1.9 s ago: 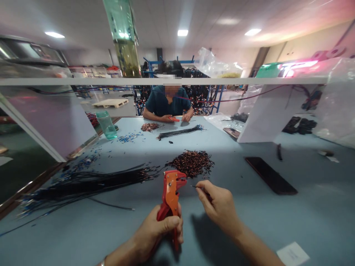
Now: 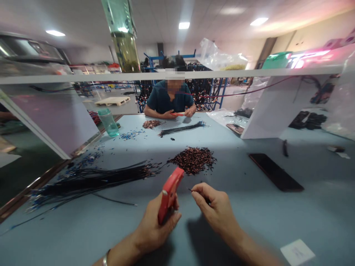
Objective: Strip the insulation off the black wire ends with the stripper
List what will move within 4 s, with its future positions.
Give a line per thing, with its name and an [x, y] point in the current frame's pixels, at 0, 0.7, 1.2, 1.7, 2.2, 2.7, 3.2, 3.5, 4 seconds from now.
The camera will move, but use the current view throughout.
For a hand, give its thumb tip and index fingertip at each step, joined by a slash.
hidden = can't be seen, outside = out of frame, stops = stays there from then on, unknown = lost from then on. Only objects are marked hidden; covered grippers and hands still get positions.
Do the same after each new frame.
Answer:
orange and red wire stripper: [169, 194] [188, 217] [189, 216] [188, 216] [187, 215] [186, 211] [185, 199] [154, 176] [147, 178]
short black wire: [192, 191] [189, 199] hidden hidden hidden hidden hidden [194, 189] hidden
left hand: [180, 215]/[179, 208] [178, 222]/[184, 207] [176, 218]/[182, 205] [175, 220]/[183, 205] [175, 219]/[180, 214] [178, 215]/[177, 218] [175, 207]/[175, 209] [164, 187]/[164, 186] [154, 182]/[158, 180]
right hand: [194, 193]/[193, 199] [194, 206]/[193, 206] [194, 208]/[194, 210] [190, 214]/[198, 216] [191, 212]/[193, 216] [196, 214]/[194, 216] [188, 200]/[193, 205] [194, 190]/[192, 189] [192, 189]/[190, 195]

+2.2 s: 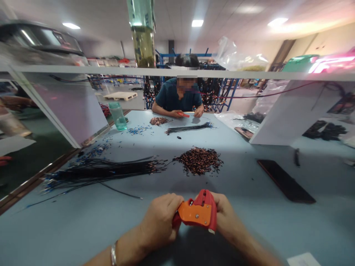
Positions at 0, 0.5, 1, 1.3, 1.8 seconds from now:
orange and red wire stripper: [191, 213] [191, 209] [190, 197] [161, 172] [154, 172]
left hand: [179, 215]/[185, 211] [182, 212]/[181, 214] [179, 204]/[179, 205] [171, 183]/[170, 182] [160, 177]/[164, 175]
right hand: [196, 211]/[197, 215] [201, 213]/[199, 214] [194, 198]/[198, 204] [200, 189]/[197, 188] [197, 188]/[195, 193]

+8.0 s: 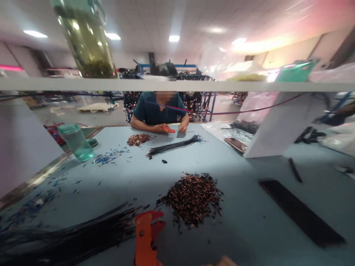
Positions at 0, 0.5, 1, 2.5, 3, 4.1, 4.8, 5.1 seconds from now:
orange and red wire stripper: [146, 246] hidden hidden outside outside outside outside outside
short black wire: hidden [206, 259] hidden outside outside outside outside outside

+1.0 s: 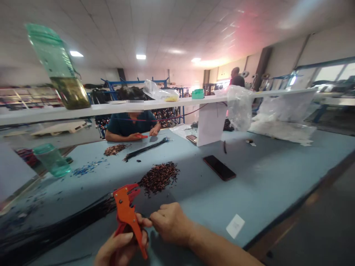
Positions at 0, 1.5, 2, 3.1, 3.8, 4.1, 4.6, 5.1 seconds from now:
orange and red wire stripper: hidden [118, 215] [118, 216] [135, 222] [133, 222] [136, 221] [138, 225] [138, 226]
short black wire: hidden [149, 219] [146, 222] [158, 201] [155, 200] [157, 196] [155, 200] [157, 201]
right hand: [153, 221]/[157, 226] [156, 218]/[157, 223] [153, 225]/[147, 228] [160, 200]/[157, 206] [159, 199]/[155, 204] [161, 196]/[158, 199] [160, 200]/[155, 203] [160, 199]/[157, 204]

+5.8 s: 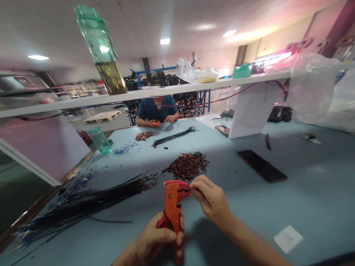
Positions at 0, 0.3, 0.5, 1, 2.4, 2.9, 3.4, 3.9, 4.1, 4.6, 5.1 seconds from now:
orange and red wire stripper: [171, 208] [171, 209] [171, 209] [172, 209] [158, 195] [162, 198] [181, 212] [184, 215] stops
short black wire: [190, 189] [190, 190] [190, 190] [190, 189] [194, 181] [187, 193] hidden hidden hidden hidden hidden
left hand: [177, 238]/[182, 227] [179, 237]/[180, 230] [179, 235]/[179, 231] [181, 234]/[177, 234] [164, 206]/[170, 202] [174, 215]/[174, 204] [174, 218]/[177, 205] [172, 221]/[177, 205] [173, 221]/[177, 205] [172, 221]/[177, 206] [172, 221]/[176, 211]
right hand: [193, 188]/[190, 193] [194, 188]/[191, 194] [194, 188]/[190, 194] [194, 189]/[191, 194] [199, 182]/[196, 185] [190, 193]/[189, 198] [182, 202]/[188, 207] [180, 212]/[186, 214] [182, 212]/[186, 214] stops

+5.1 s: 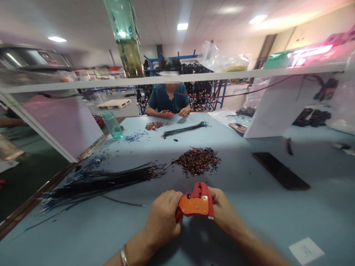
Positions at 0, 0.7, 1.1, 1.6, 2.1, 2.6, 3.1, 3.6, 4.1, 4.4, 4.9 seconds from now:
orange and red wire stripper: [192, 205] [192, 203] [191, 200] [168, 179] [162, 176] [163, 178] [178, 192] [180, 196] [181, 199] stops
short black wire: hidden hidden hidden [200, 185] [186, 214] [191, 196] [200, 179] [201, 183] [202, 185] stops
left hand: [179, 210]/[184, 201] [181, 208]/[183, 208] [179, 207]/[179, 212] [176, 193]/[178, 192] [170, 189]/[172, 187] [172, 192]/[175, 190] [179, 211]/[185, 209] [180, 220]/[189, 217] [183, 224]/[190, 220] [182, 225]/[190, 221] [183, 227]/[190, 224]
right hand: [193, 204]/[197, 207] [196, 205]/[196, 206] [192, 204]/[193, 205] [201, 186]/[199, 189] [193, 206]/[187, 213] [198, 194]/[192, 197] [207, 179]/[202, 183] [208, 184]/[201, 186] [208, 186]/[202, 189] [208, 186]/[204, 190] [208, 188]/[204, 192]

